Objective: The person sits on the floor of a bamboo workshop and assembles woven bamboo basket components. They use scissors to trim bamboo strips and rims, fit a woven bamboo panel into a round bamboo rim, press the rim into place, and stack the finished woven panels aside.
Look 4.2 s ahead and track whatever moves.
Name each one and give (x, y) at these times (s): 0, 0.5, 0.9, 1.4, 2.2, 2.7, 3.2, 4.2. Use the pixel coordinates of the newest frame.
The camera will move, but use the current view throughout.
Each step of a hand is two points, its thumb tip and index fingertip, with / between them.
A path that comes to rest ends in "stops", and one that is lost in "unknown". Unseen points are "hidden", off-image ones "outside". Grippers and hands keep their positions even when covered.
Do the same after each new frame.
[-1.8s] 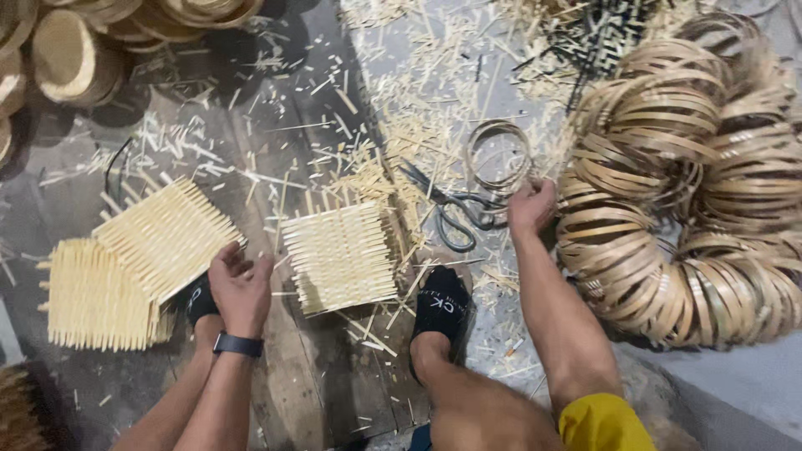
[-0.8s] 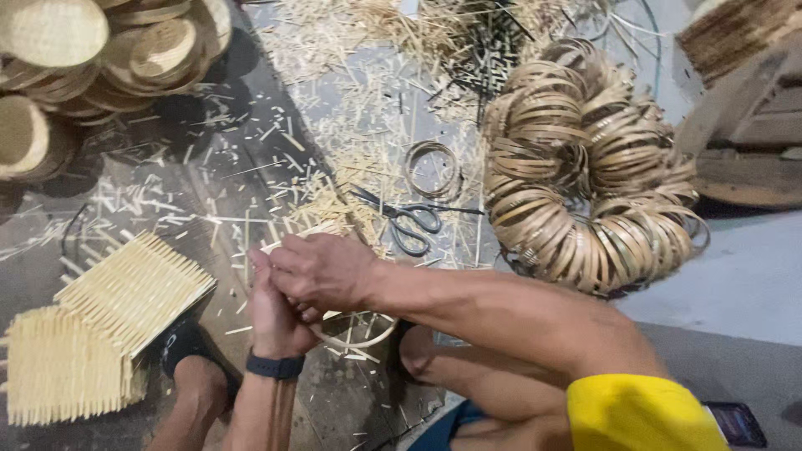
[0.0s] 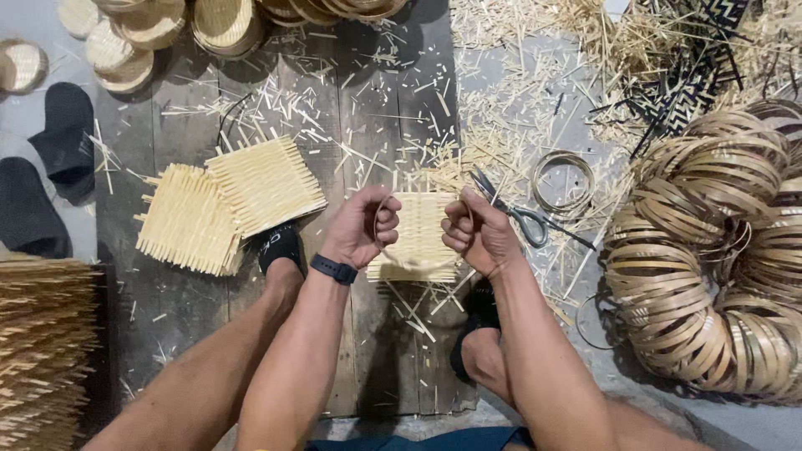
woven bamboo panel: (417, 236) (417, 236) (417, 236) (417, 236) (417, 236) (416, 229) (420, 232) (439, 226)
round bamboo rim: (420, 232) (417, 222) (413, 241) (410, 240) (416, 245) (424, 248) (425, 251) (420, 221)
left hand: (383, 190)/(389, 207) (376, 187)/(380, 199) (380, 235)/(375, 230) (377, 236)/(373, 231) (384, 240)/(378, 234) (419, 216)/(418, 212) (418, 215)/(409, 219) (410, 244)/(416, 236)
right hand: (468, 190)/(449, 212) (458, 206)/(452, 211) (443, 234)/(449, 228) (441, 233)/(447, 228) (448, 238)/(454, 232) (413, 278)/(413, 293) (442, 234)/(446, 239) (527, 241)/(538, 231)

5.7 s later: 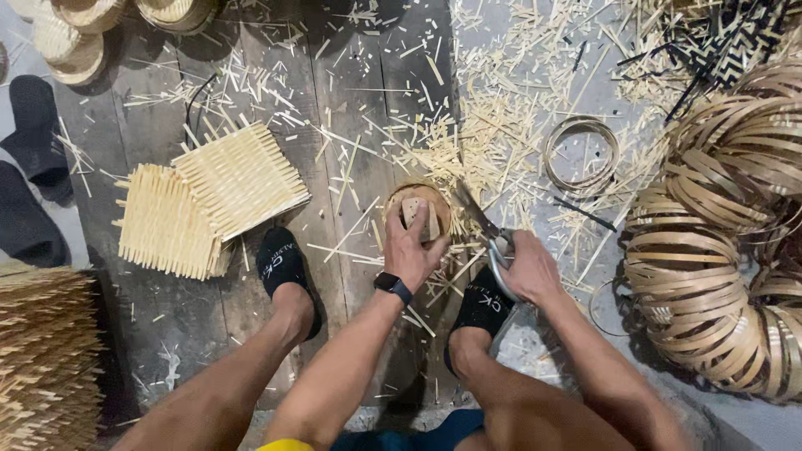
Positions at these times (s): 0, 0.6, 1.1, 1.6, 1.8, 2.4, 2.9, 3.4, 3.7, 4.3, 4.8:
large metal scissors: (490, 238) (483, 219) (487, 220) (495, 221) (485, 220) (490, 215) (488, 217) (480, 207) (487, 214) (509, 209) (519, 192)
woven bamboo panel: (419, 213) (424, 219) (417, 220) (418, 217) (424, 216) (417, 214) (414, 213) (416, 211) (419, 211) (418, 216) (435, 234)
round bamboo rim: (419, 213) (424, 219) (420, 220) (419, 217) (424, 216) (418, 214) (414, 213) (417, 211) (419, 211) (418, 216) (435, 232)
round wooden mold with block handle: (419, 215) (426, 220) (425, 221) (418, 218) (422, 216) (418, 213) (413, 212) (415, 208) (418, 210) (417, 216) (432, 242)
left hand: (434, 240)/(423, 201) (436, 245)/(422, 197) (428, 245)/(439, 207) (431, 249)/(431, 211) (425, 246)/(436, 215) (418, 241)/(418, 198) (432, 232)/(421, 197) (430, 238)/(436, 211) (422, 245)/(437, 220) (415, 241)/(427, 208) (414, 212)/(415, 203)
right hand: (488, 256)/(511, 245) (497, 235)/(519, 225) (506, 229)/(520, 219) (503, 230)/(521, 218) (492, 228)/(512, 216) (505, 233)/(519, 216) (505, 234)/(518, 216) (501, 228)/(515, 212) (506, 223)/(519, 217) (513, 225)/(535, 218) (461, 228)/(467, 220)

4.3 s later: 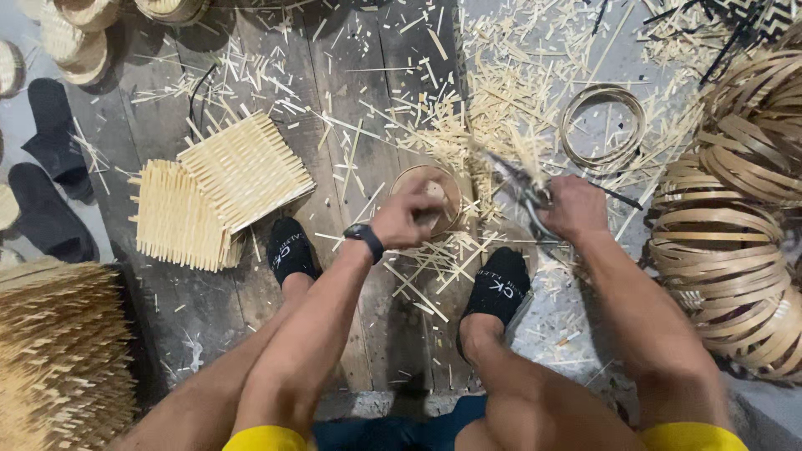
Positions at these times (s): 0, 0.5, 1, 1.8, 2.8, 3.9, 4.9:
woven bamboo panel: (426, 199) (446, 217) (436, 212) (442, 195) outside hidden hidden
round bamboo rim: (426, 199) (446, 216) (436, 212) (442, 193) outside hidden hidden
round wooden mold with block handle: (427, 199) (445, 226) (434, 206) (459, 215) (480, 229) (419, 200) hidden
woven bamboo panel: (246, 172) (246, 172) (246, 172) (246, 172) (246, 172) (227, 144) (411, 212)
left hand: (426, 225)/(438, 190) (426, 195)/(427, 186) (405, 208)/(411, 204) (429, 212)/(425, 199) outside/(377, 2) (240, 157)/(238, 157) (386, 214)/(377, 208)
right hand: (532, 205)/(555, 196) (475, 210)/(481, 202) (471, 216)/(466, 221) (463, 209)/(469, 207) (501, 222)/(483, 211) (463, 204)/(457, 210) (450, 211)/(455, 205)

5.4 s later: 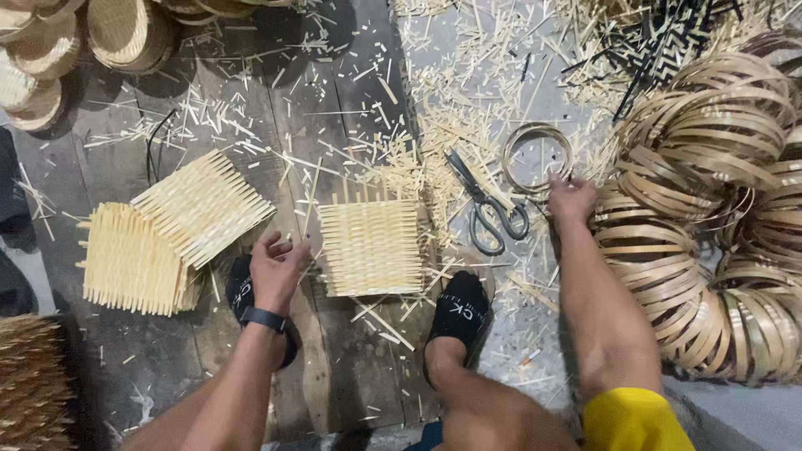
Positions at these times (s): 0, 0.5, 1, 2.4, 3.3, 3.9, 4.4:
round bamboo rim: (538, 158) (565, 181) (459, 303) (371, 263) (384, 234) (387, 234) (388, 242)
left hand: (306, 245)/(278, 234) (329, 223)/(309, 203) (414, 172)/(439, 218) (339, 190)/(328, 215) (349, 232)/(342, 226) (354, 230)/(346, 225) (358, 223)/(354, 219)
right hand: (553, 176)/(571, 179) (593, 173)/(603, 161) (457, 233)/(446, 218) (396, 192)/(413, 225) (415, 226)/(420, 217) (419, 224)/(424, 217) (414, 235)/(420, 245)

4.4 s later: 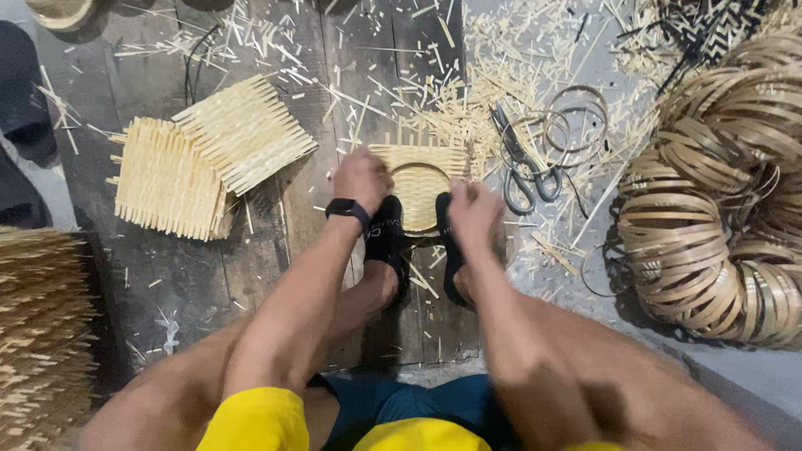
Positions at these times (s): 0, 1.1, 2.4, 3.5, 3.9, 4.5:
large metal scissors: (521, 163) (521, 163) (521, 163) (521, 183) (504, 200) (490, 181)
round wooden mold with block handle: hidden hidden (437, 184) (415, 180) (425, 183) (429, 189)
woven bamboo panel: (419, 188) (425, 193) (445, 169) (434, 168) (439, 172) (441, 179)
round bamboo rim: (419, 197) (421, 205) (431, 162) (416, 176) (425, 181) (428, 187)
left hand: (393, 174)/(389, 169) (418, 167)/(412, 166) (416, 183)/(415, 165) (419, 210)/(425, 166) (419, 205)/(440, 176) (442, 211)/(443, 183)
right hand: (446, 192)/(449, 203) (446, 184)/(452, 194) (599, 172)/(603, 160) (509, 214)/(514, 194) (496, 222)/(515, 207) (503, 194)/(513, 183)

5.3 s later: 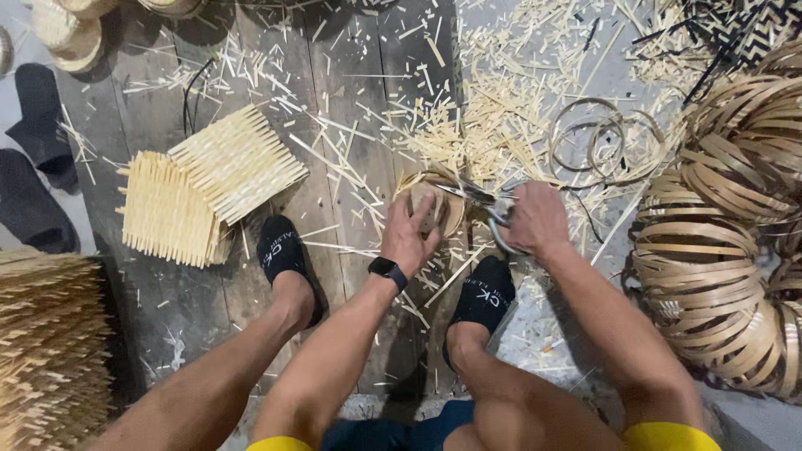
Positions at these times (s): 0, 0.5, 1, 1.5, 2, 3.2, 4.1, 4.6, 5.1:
large metal scissors: (490, 203) (486, 203) (482, 206) (490, 211) (492, 206) (547, 248) (518, 174) stops
round wooden mold with block handle: (430, 208) (428, 210) (423, 207) (424, 207) (417, 203) (420, 208) (438, 230) (435, 218) (430, 214)
woven bamboo panel: (429, 205) (426, 208) (420, 206) (423, 206) (417, 203) (420, 208) (439, 220) (433, 219) (428, 215)
round bamboo rim: (429, 205) (426, 208) (420, 206) (423, 206) (417, 203) (420, 208) (439, 219) (433, 219) (428, 215)
left hand: (434, 231)/(428, 192) (416, 226)/(432, 185) (441, 221)/(423, 188) (430, 234)/(439, 197) (431, 232)/(430, 190) (415, 236)/(435, 196) (436, 199)/(434, 190) (403, 225)/(409, 221) (413, 232)/(413, 232)
right hand: (498, 220)/(526, 202) (501, 219)/(525, 202) (496, 216)/(518, 204) (503, 214)/(522, 207) (504, 221)/(524, 202) (562, 245)/(574, 245) (461, 214)/(465, 211) (464, 232)/(463, 237) (459, 229)/(458, 233)

